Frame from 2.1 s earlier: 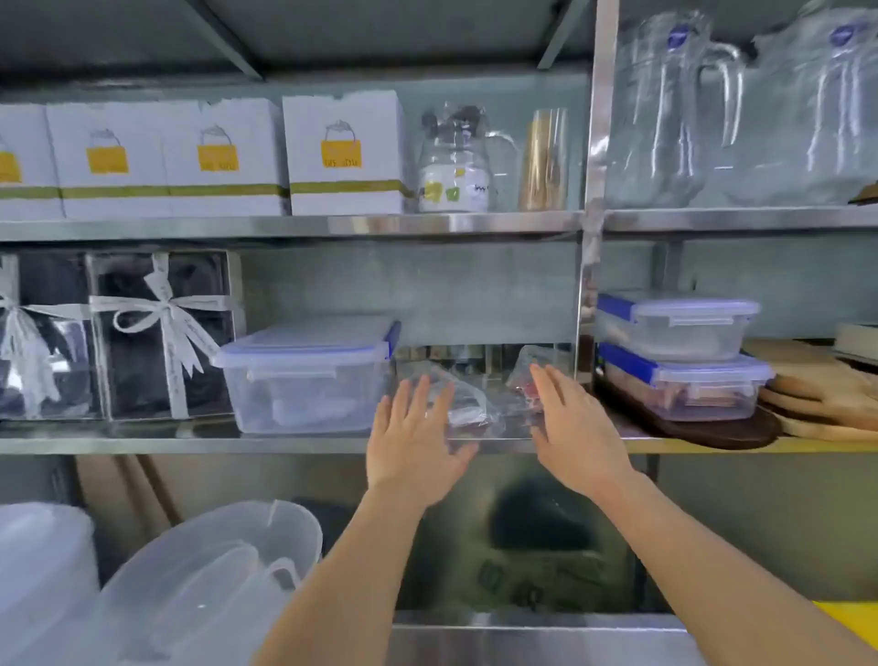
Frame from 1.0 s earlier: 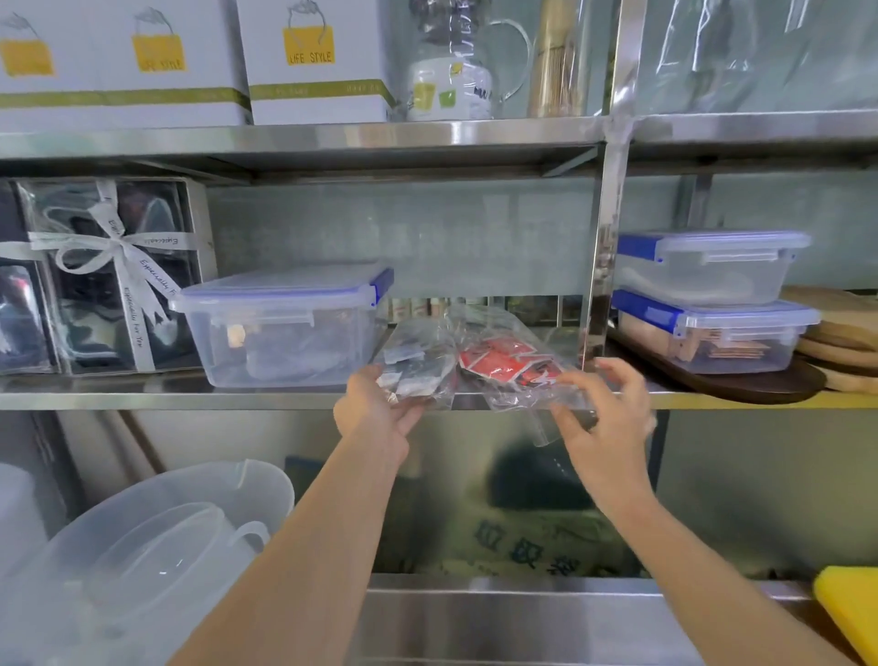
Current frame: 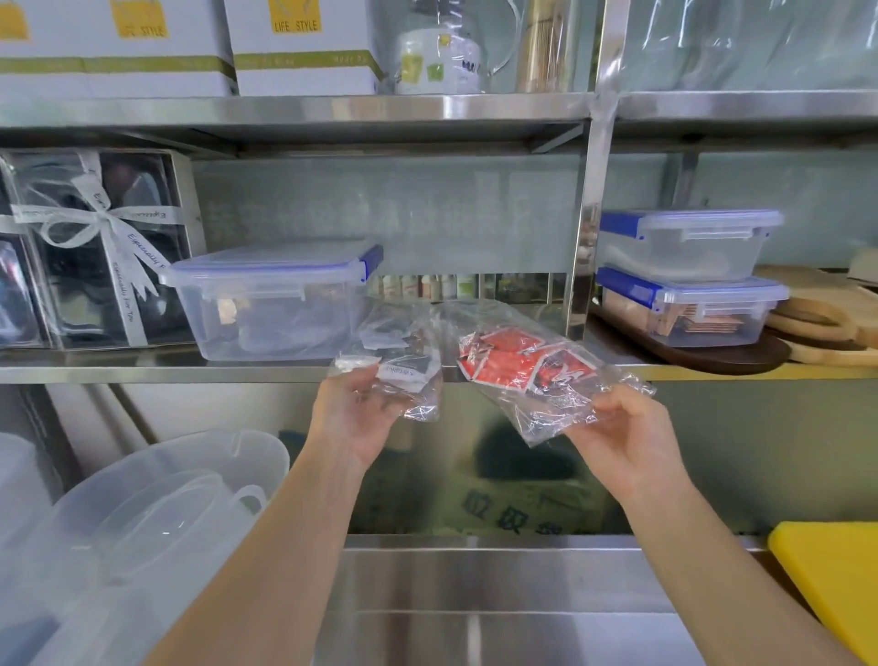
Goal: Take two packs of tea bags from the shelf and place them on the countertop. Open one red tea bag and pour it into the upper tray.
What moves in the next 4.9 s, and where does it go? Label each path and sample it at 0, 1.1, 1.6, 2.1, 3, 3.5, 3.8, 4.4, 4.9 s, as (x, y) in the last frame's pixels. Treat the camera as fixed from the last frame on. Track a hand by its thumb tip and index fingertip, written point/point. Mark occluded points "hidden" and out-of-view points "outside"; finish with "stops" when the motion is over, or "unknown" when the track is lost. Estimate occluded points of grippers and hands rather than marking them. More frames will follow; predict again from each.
clear plastic bag for red tea sachets: (528, 367) outside outside hidden hidden hidden hidden hidden hidden
clear plastic bag for brown and green tea sachets: (395, 354) outside outside hidden hidden hidden hidden hidden hidden
bunch of red tea sachets: (521, 361) outside outside outside hidden hidden hidden hidden hidden
bunch of brown and green tea sachets: (395, 360) outside outside hidden hidden hidden hidden hidden hidden

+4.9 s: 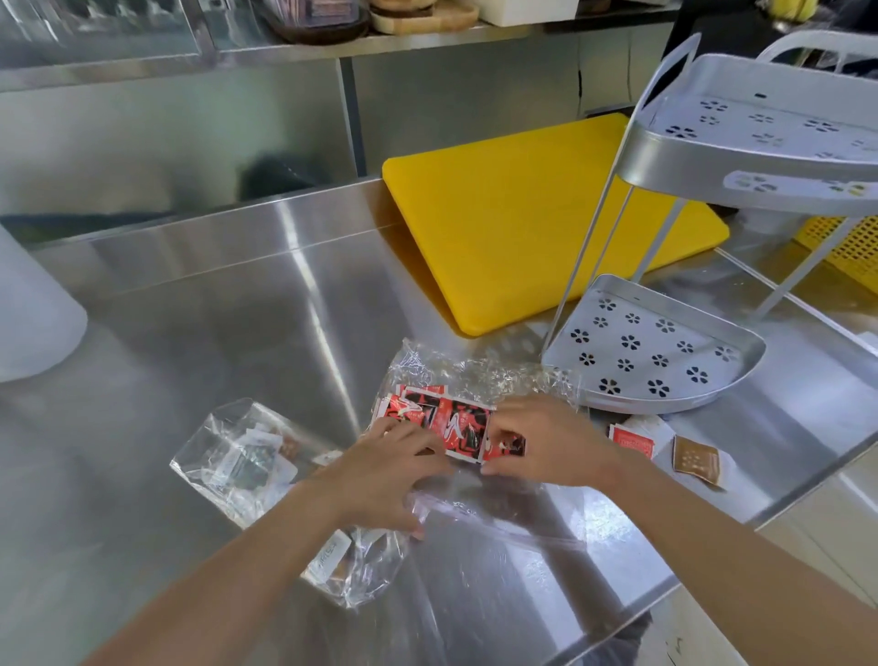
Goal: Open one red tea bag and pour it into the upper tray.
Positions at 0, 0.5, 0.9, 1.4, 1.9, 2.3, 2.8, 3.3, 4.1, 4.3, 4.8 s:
clear plastic bag for red tea sachets: (466, 419) (458, 407) (445, 394) (438, 336) (445, 360) (451, 305) (444, 335) (493, 53) outside outside outside
bunch of red tea sachets: (450, 423) (449, 407) (441, 394) (423, 414) (442, 479) (479, 405) (436, 419) (528, 237) (807, 59) outside outside
left hand: (431, 530)/(453, 474) (416, 404)/(413, 414) (377, 296)/(386, 307) (403, 136)/(421, 143) (396, 123)/(393, 100) (356, 346)/(289, 132) (485, 237)/(495, 199) outside unknown
right hand: (479, 462)/(493, 437) (484, 442)/(487, 418) (475, 402)/(487, 409) (494, 353)/(492, 326) (449, 237)/(454, 259) (483, 192)/(523, 217) (440, 211)/(462, 195) (604, 283)/(596, 263) outside outside outside

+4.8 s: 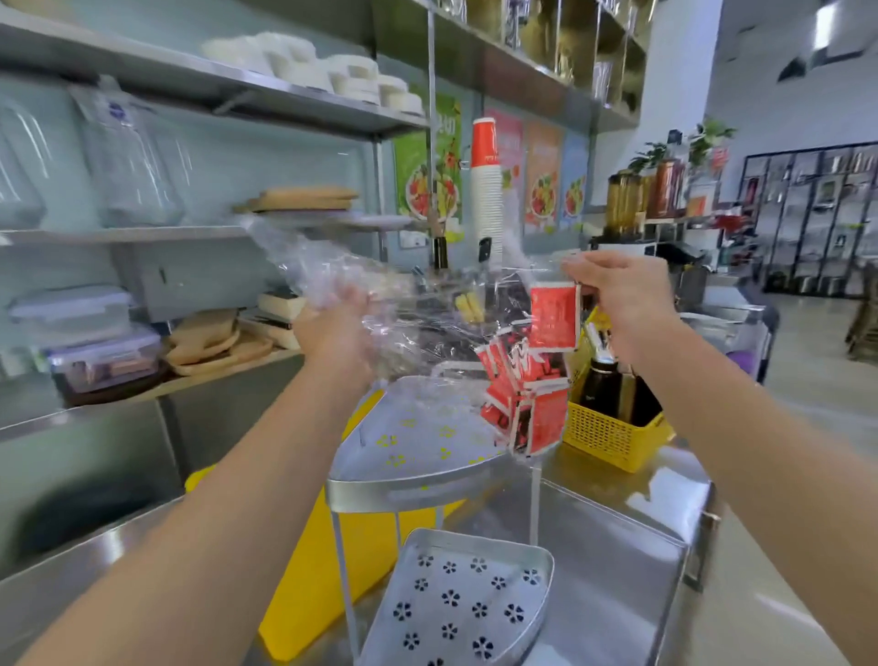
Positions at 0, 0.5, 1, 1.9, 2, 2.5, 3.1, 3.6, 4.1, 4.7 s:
clear plastic bag for red tea sachets: (453, 330) (498, 353) (507, 368) (491, 381) (486, 381) (476, 383) (462, 336) (465, 355) (466, 347) (455, 272)
bunch of red tea sachets: (531, 373) (518, 390) (515, 395) (495, 408) (486, 412) (475, 416) (494, 348) (491, 362) (497, 353) (481, 311)
left hand: (367, 292)/(359, 287) (415, 401)/(428, 369) (495, 428)/(456, 445) (442, 332)/(447, 335) (430, 330)/(436, 332) (419, 319)/(425, 319) (416, 274)/(414, 275) (420, 319)/(408, 324) (433, 295)/(420, 303) (381, 211)/(363, 211)
right hand: (559, 261)/(561, 261) (496, 252)/(494, 255) (459, 304)/(457, 307) (521, 334)/(527, 342) (521, 344)/(519, 360) (500, 385)/(489, 385) (502, 288)/(492, 276) (502, 286)/(506, 321) (540, 275)/(544, 293) (531, 159)/(523, 180)

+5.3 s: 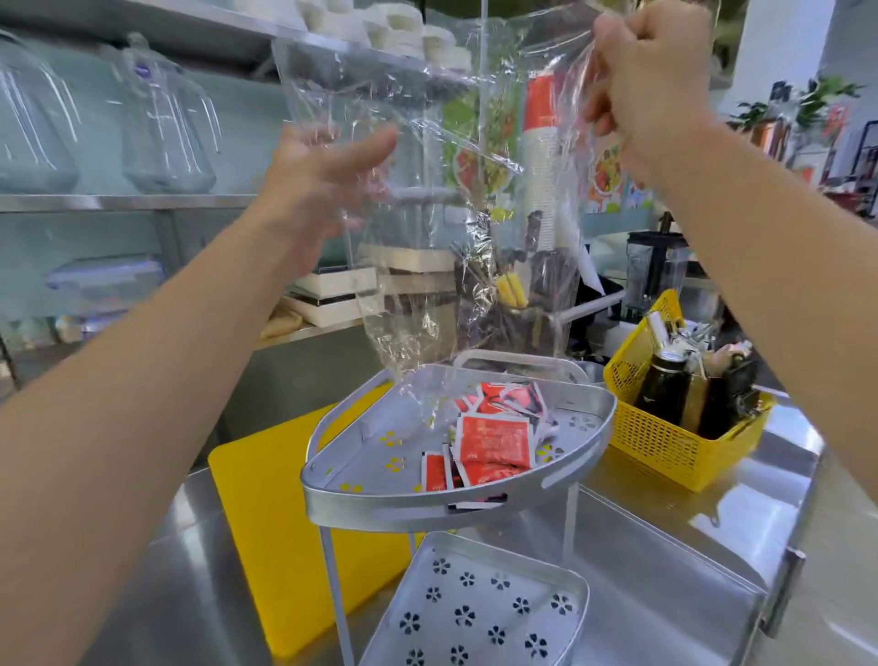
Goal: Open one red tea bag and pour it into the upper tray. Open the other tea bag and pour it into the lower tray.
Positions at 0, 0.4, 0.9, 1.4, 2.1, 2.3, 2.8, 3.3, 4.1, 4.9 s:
clear plastic bag for red tea sachets: (460, 206) (439, 185) (481, 124) (60, 396) outside outside outside stops
left hand: (417, 144)/(369, 143) (383, 176)/(364, 168) (374, 226)/(364, 233) outside outside outside outside outside outside unknown
right hand: (601, 22)/(610, 66) (540, 211)/(548, 181) (586, 158)/(615, 154) (275, 241)/(305, 246) (286, 655)/(283, 611) outside/(301, 635) outside outside outside outside

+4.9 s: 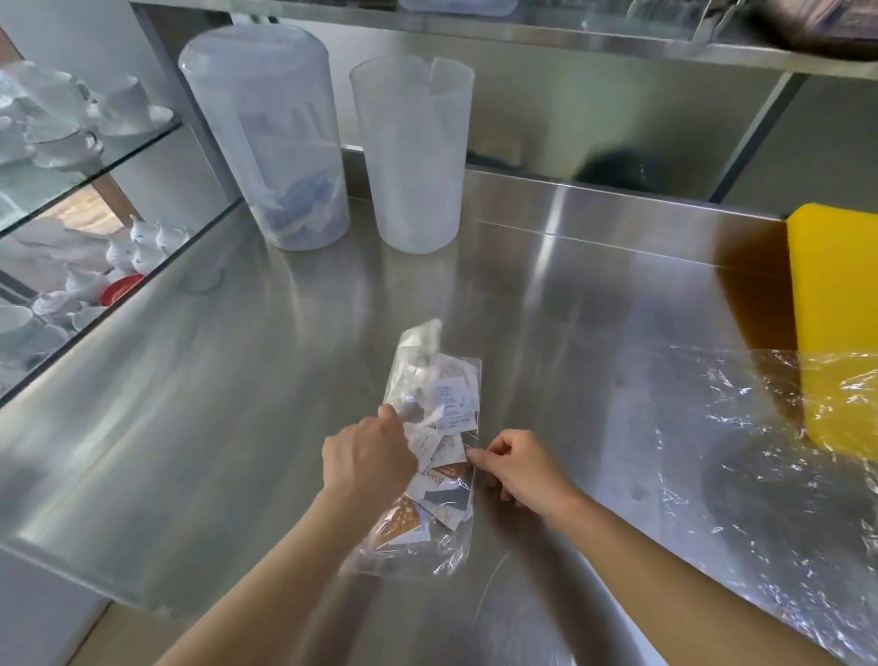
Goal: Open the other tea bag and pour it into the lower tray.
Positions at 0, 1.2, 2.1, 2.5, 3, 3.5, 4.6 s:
clear plastic bag for brown and green tea sachets: (428, 446) (765, 280) outside outside outside outside outside
bunch of brown and green tea sachets: (431, 453) (703, 419) outside outside outside hidden outside
left hand: (401, 429)/(385, 421) (797, 62)/(789, 93) outside unknown
right hand: (465, 447)/(485, 462) (702, 346)/(756, 267) outside outside outside outside outside

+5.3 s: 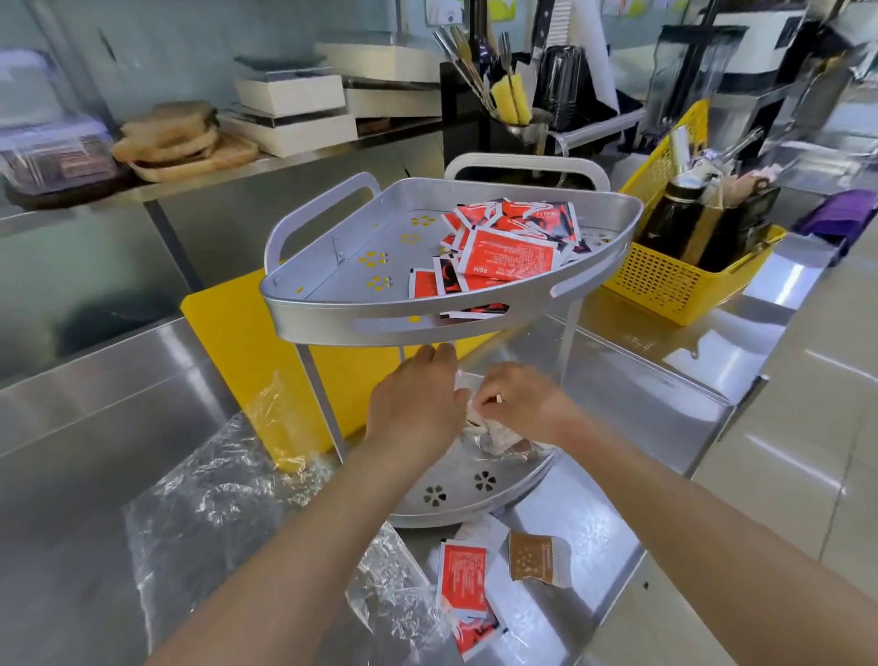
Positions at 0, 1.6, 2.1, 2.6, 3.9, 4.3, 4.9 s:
clear plastic bag for brown and green tea sachets: (480, 428) (464, 386) (469, 397) (473, 407) (430, 390) (417, 478) (187, 496)
bunch of brown and green tea sachets: (497, 435) (495, 375) (481, 407) (468, 437) (488, 449) stops
left hand: (465, 384)/(451, 368) (385, 333)/(385, 345) unknown
right hand: (485, 401)/(486, 415) (534, 290)/(531, 275) unknown

